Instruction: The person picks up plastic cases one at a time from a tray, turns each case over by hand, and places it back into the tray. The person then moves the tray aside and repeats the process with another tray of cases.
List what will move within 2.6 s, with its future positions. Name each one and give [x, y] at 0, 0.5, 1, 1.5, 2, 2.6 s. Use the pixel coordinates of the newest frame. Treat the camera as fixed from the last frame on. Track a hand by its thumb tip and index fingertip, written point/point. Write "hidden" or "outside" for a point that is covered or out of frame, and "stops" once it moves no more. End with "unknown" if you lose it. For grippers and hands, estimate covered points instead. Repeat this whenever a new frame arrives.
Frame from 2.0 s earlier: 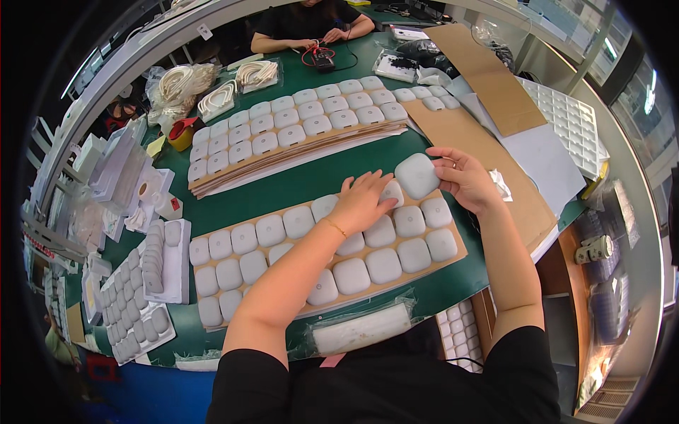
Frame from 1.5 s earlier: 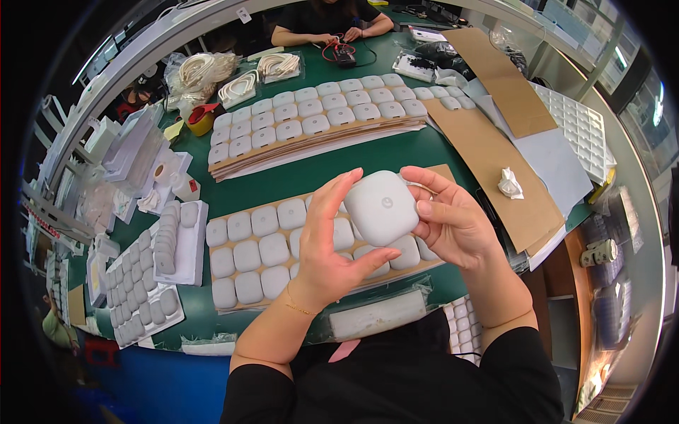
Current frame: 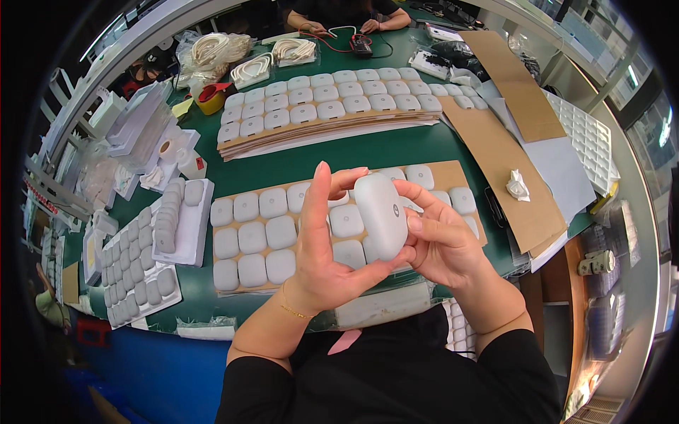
white rounded plastic case: [381, 215] [368, 188] [365, 179] [407, 186] [452, 170] [446, 180]
left hand: [393, 256]/[327, 161] [319, 186]/[371, 172] [326, 175]/[384, 171] [400, 190]/[395, 164] [333, 150]/[318, 121] [217, 124]/[206, 129]
right hand: [413, 215]/[391, 185] [454, 196]/[438, 164] [463, 180]/[452, 169] [458, 163]/[444, 151] [463, 162]/[457, 154] [448, 136]/[450, 131]

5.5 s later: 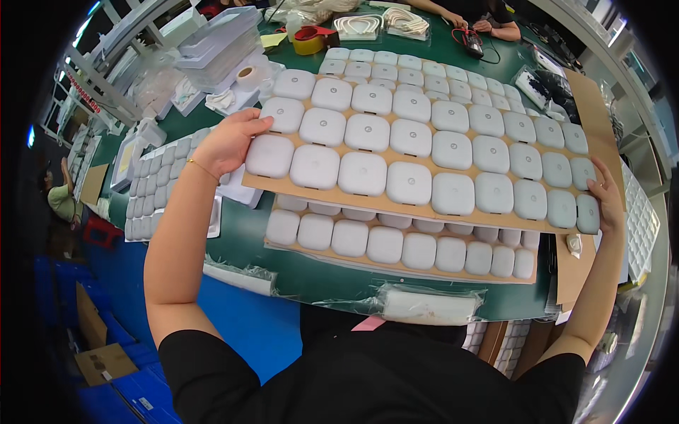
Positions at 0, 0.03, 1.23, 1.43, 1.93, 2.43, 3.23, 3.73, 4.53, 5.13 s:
cardboard tray of white cases: [411, 145] [408, 157] [413, 208] [413, 206] [396, 203] [395, 201] [396, 209] stops
white rounded plastic case: [269, 156] [267, 172] [283, 228] [289, 229] [284, 226] [280, 222] [358, 281] [378, 296] [385, 297] [354, 297]
white rounded plastic case: [314, 166] [311, 182] [311, 230] [314, 230] [314, 230] [312, 237] stops
white rounded plastic case: [362, 173] [358, 188] [347, 234] [350, 234] stops
white rounded plastic case: [410, 183] [405, 197] [385, 241] [388, 241] stops
white rounded plastic case: [453, 194] [449, 206] [419, 249] [421, 247] [424, 249] stops
white rounded plastic case: [493, 195] [489, 206] [456, 250] stops
left hand: [272, 116]/[278, 115] [270, 129]/[276, 127] [255, 209]/[253, 195] [258, 208]/[259, 195] [272, 211]/[267, 198] [289, 241]/[270, 204] [338, 288]/[347, 255] [362, 301]/[357, 272] [382, 307]/[364, 248] [379, 335]/[338, 228]
right hand: [587, 183]/[588, 159] [585, 192]/[586, 167] [538, 239]/[537, 225] [537, 237]/[536, 224] [538, 243]/[539, 229] [555, 234]/[557, 217] [366, 308]/[370, 278] [384, 310]/[387, 294] [427, 263]/[392, 268] [402, 265]/[378, 249]

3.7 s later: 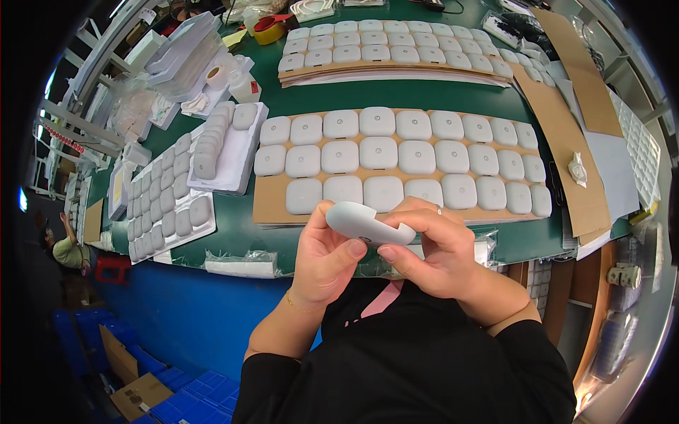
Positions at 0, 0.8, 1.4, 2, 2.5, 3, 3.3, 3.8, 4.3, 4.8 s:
white rounded plastic case: [367, 225] [373, 221] [343, 225] [307, 213] [256, 218] [226, 200] [261, 204] stops
white rounded plastic case: [303, 196] [303, 196] [303, 196] hidden hidden [298, 205] [309, 183] [337, 214] [328, 226] [331, 227]
left hand: [358, 244]/[348, 216] [383, 250]/[348, 186] [385, 281]/[319, 171] [334, 242]/[303, 180] [211, 212]/[265, 171] [243, 227]/[223, 174] [270, 225]/[266, 183] [302, 241]/[284, 177] [342, 274]/[307, 185] [286, 235]/[305, 183]
right hand: [383, 249]/[381, 227] [419, 189]/[384, 205] [393, 198]/[366, 188] [332, 216]/[321, 190] [307, 210]/[297, 188] [305, 220]/[290, 189] [308, 203]/[306, 161] [344, 205]/[327, 177] [353, 220]/[332, 189] [365, 206]/[338, 183]

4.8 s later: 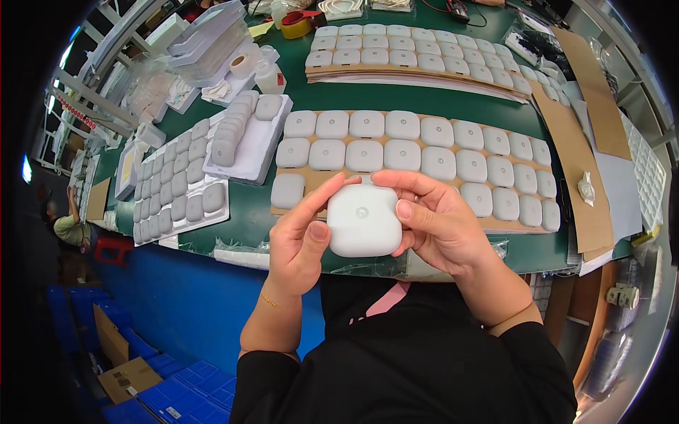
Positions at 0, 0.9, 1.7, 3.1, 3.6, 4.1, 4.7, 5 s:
white rounded plastic case: [364, 220] [355, 221] [330, 203] [320, 188] stops
left hand: [323, 224]/[340, 176] [371, 255]/[341, 179] [263, 187]/[349, 159] [390, 248]/[373, 184] [390, 265]/[360, 179] [401, 270]/[353, 174] [391, 243]/[364, 170] [393, 244]/[362, 178]
right hand: [401, 203]/[374, 179] [389, 217]/[384, 166] [373, 209]/[367, 178] [383, 168]/[378, 172] [397, 180]/[375, 179] [415, 194]/[391, 172] [429, 221]/[413, 166] [421, 241]/[416, 166]

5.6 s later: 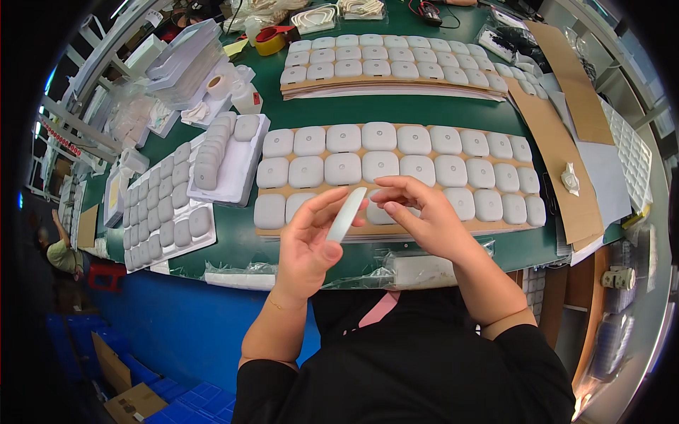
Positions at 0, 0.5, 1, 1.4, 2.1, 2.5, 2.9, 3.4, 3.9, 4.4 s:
white rounded plastic case: [347, 215] [319, 215] [341, 211] [340, 202] stops
white rounded plastic case: [383, 210] [385, 206] [392, 209] [380, 218] [382, 233] [386, 229] [382, 235] [380, 239] [363, 209] [360, 213]
left hand: [349, 252]/[342, 188] [268, 202]/[347, 191] [346, 237]/[339, 195] [372, 259]/[345, 184] [392, 278]/[353, 190] [380, 259]/[354, 195] [385, 270]/[360, 205] [394, 275]/[358, 196] [346, 235]/[371, 185] [292, 201]/[367, 174]
right hand: [389, 209]/[380, 182] [391, 223]/[381, 193] [393, 214]/[388, 186] [405, 202]/[390, 185] [422, 212]/[401, 190] [420, 243]/[416, 183] [418, 246]/[413, 183] [406, 221]/[380, 197] [426, 203]/[421, 181] [432, 228]/[421, 196]

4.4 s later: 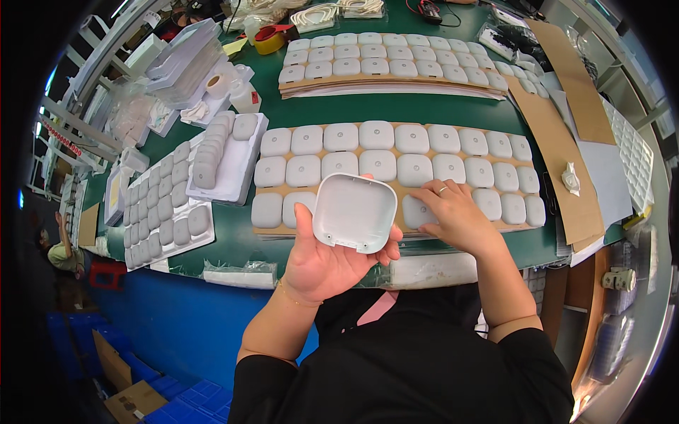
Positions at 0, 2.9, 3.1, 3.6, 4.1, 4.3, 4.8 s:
white rounded plastic case: [354, 213] [385, 216] hidden hidden hidden hidden hidden
white rounded plastic case: [419, 210] [400, 237] [400, 239] [410, 245] [427, 233] [428, 226] [426, 192]
left hand: [287, 201]/[362, 174] [397, 277]/[354, 185] [413, 290]/[357, 179] [419, 288]/[388, 183] [418, 275]/[423, 213] [406, 258]/[419, 201] [354, 185]/[429, 191]
right hand: [429, 227]/[418, 195] [414, 256]/[418, 201] [415, 239]/[401, 200] [421, 223]/[391, 207] [434, 217]/[413, 202] [433, 223]/[421, 204] [461, 217]/[459, 189]

